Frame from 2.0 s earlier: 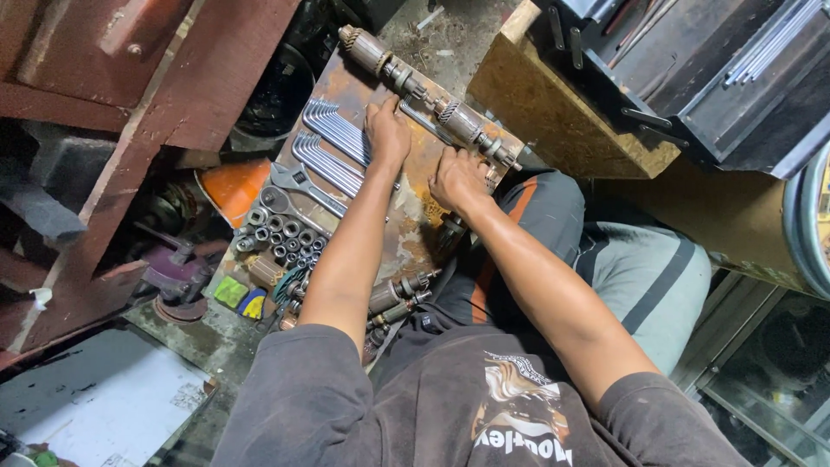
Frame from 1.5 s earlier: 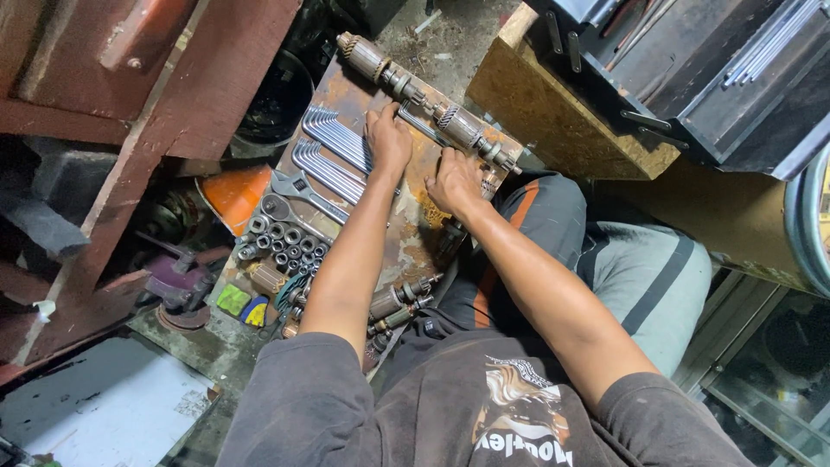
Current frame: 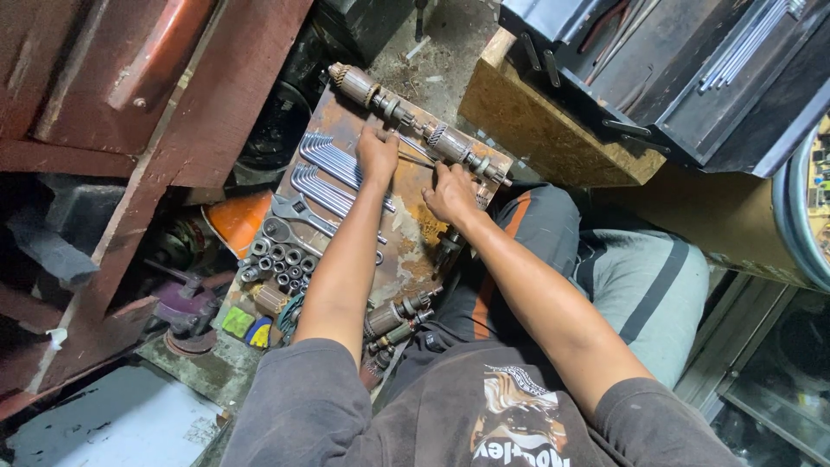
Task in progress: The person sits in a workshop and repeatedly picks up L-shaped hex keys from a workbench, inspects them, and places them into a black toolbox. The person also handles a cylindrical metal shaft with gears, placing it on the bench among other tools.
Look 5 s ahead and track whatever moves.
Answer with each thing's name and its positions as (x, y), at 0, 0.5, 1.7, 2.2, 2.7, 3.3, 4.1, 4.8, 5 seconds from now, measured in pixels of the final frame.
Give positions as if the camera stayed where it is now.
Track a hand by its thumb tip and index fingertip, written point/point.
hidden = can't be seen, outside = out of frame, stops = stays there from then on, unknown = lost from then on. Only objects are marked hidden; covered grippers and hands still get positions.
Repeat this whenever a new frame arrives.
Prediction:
L-shaped metal hex key: (415, 158) (414, 156) (417, 137) (502, 141) (595, 151) (705, 146) hidden hidden hidden
left hand: (398, 138)/(389, 139) (395, 135)/(395, 129) (385, 120)/(392, 125) (473, 114)/(474, 102) (606, 183)/(575, 109) (721, 99)/(718, 90) (743, 56)/(736, 57) (748, 56)/(744, 58) (751, 63)/(747, 64)
right hand: (424, 192)/(437, 168) (426, 192)/(438, 166) (442, 161)/(443, 156) (531, 179)/(531, 165) (617, 211)/(621, 199) (720, 195)/(728, 179) (684, 130)/(687, 139) (683, 135)/(679, 142) (684, 139)/(679, 143)

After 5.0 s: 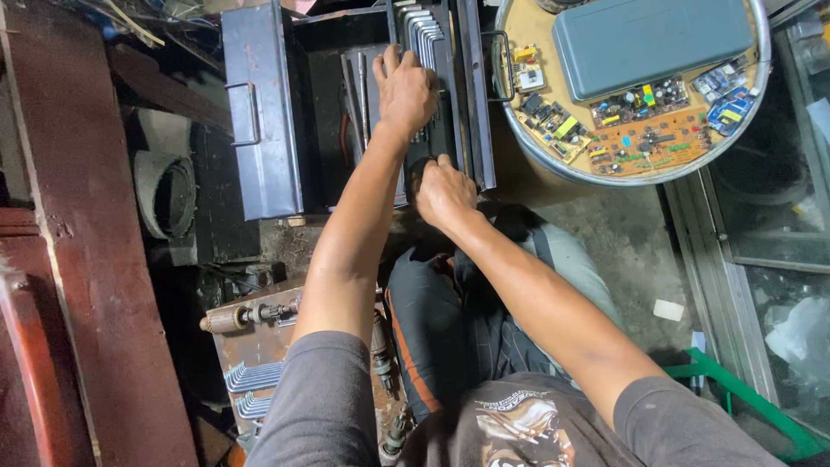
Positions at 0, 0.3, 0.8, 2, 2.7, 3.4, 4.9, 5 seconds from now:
left hand: (428, 88)/(429, 88) (435, 81)/(431, 85) (428, 77)/(429, 82) (432, 56)/(434, 56) (420, 53)/(428, 45) (423, 55)/(423, 42) (327, 321)/(324, 308) (316, 332)/(312, 319)
right hand: (432, 186)/(435, 186) (435, 192)/(437, 186) (436, 168)/(448, 153) (417, 169)/(434, 133) (414, 160)/(427, 126) (409, 161)/(425, 127) (334, 332)/(324, 320) (336, 339)/(326, 327)

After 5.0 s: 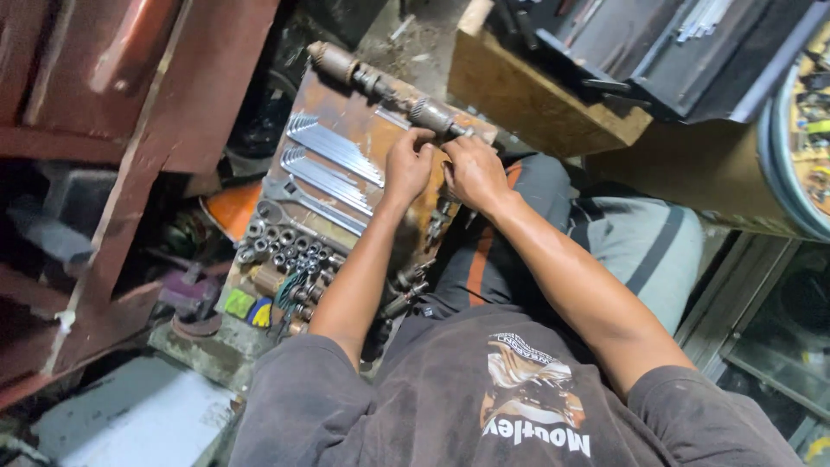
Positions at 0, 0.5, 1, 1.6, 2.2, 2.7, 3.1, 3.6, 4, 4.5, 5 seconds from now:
L-shaped metal hex key: (393, 121) (393, 121) (390, 122) (376, 130) (583, 171) (801, 244) (780, 267) (752, 269) (765, 252) (755, 256) (753, 264)
left hand: (429, 149)/(433, 136) (371, 110)/(368, 106) (371, 111)/(367, 106) (356, 119)/(351, 115) (527, 161)/(531, 143) (652, 233)/(648, 215) (665, 225)/(670, 202) (728, 216)/(730, 188) (736, 226)/(728, 205) (737, 192)/(737, 181) (740, 202)/(738, 187)
right hand: (444, 167)/(445, 151) (421, 164)/(424, 155) (415, 159)/(417, 155) (404, 160)/(404, 142) (639, 168)/(628, 161) (676, 235)/(678, 229) (783, 245)/(775, 233) (670, 280)/(671, 270) (675, 270)/(684, 262) (669, 276)/(673, 266) (672, 274)/(666, 270)

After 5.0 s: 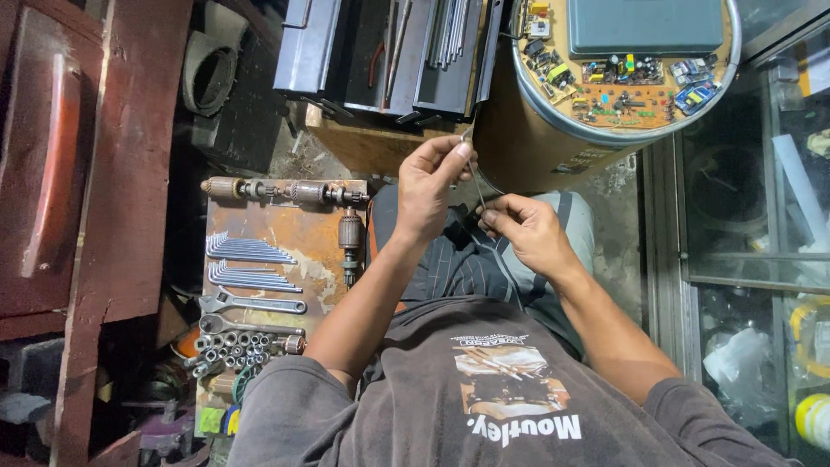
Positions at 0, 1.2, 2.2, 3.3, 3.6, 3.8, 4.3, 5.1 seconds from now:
L-shaped metal hex key: (476, 182) (533, 155) (508, 127) (462, 142) (456, 123) (453, 95) hidden hidden
left hand: (464, 149)/(465, 141) (481, 176)/(480, 158) (487, 168)/(489, 171) (443, 114)/(454, 114) (448, 88)/(443, 79) (449, 60)/(448, 59) (465, 46)/(464, 49) (469, 50)/(477, 50)
right hand: (486, 216)/(482, 216) (530, 164)/(532, 162) (486, 152)/(497, 149) (473, 173)/(470, 161) (465, 159)/(463, 139) (456, 136)/(455, 126) (454, 115)/(451, 110) (463, 93)/(477, 96)

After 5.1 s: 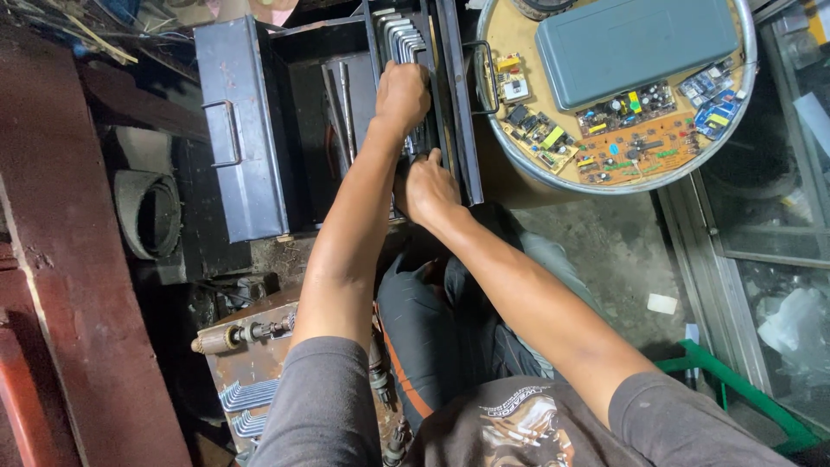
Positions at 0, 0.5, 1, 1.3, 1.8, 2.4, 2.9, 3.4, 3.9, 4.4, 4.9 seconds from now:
left hand: (412, 92)/(420, 89) (414, 84)/(418, 84) (407, 74)/(412, 58) (405, 68)/(407, 42) (402, 58)/(402, 37) (402, 54)/(402, 38) (401, 126)/(394, 121) (308, 293)/(304, 282) (277, 355)/(266, 336) (287, 337)/(268, 330) (279, 346)/(278, 343)
right hand: (427, 167)/(441, 152) (423, 172)/(440, 148) (405, 176)/(419, 158) (387, 174)/(413, 130) (396, 153)/(412, 125) (387, 154)/(412, 118) (386, 190)/(393, 163) (313, 310)/(303, 300) (311, 364)/(306, 351) (309, 357)/(292, 335) (303, 351)/(295, 340)

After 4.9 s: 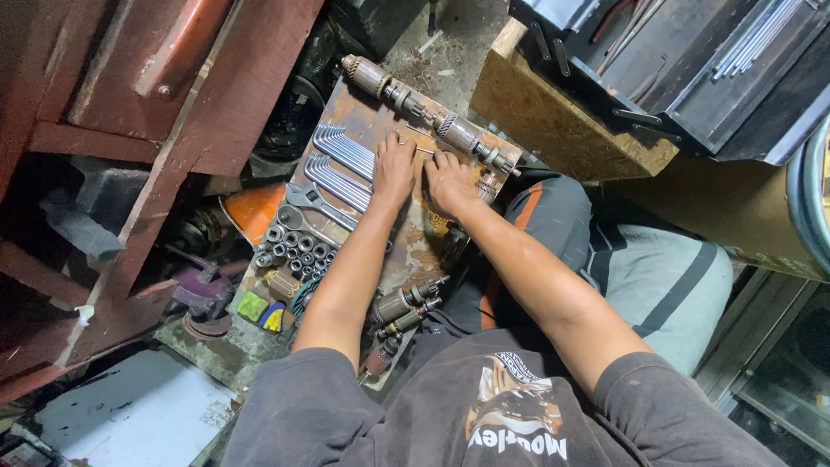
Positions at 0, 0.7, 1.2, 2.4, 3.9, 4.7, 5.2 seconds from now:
L-shaped metal hex key: (424, 150) (419, 165) (447, 150) (766, 426) (739, 398) (795, 445) outside
left hand: (413, 155)/(412, 151) (399, 150)/(402, 146) (431, 141)/(419, 124) (786, 435)/(809, 436) (757, 372)/(759, 349) (732, 457)/(733, 447) (762, 434)/(777, 398)
right hand: (429, 177)/(427, 164) (428, 188)/(433, 179) (462, 178)/(460, 161) outside outside outside (796, 444)/(805, 439)

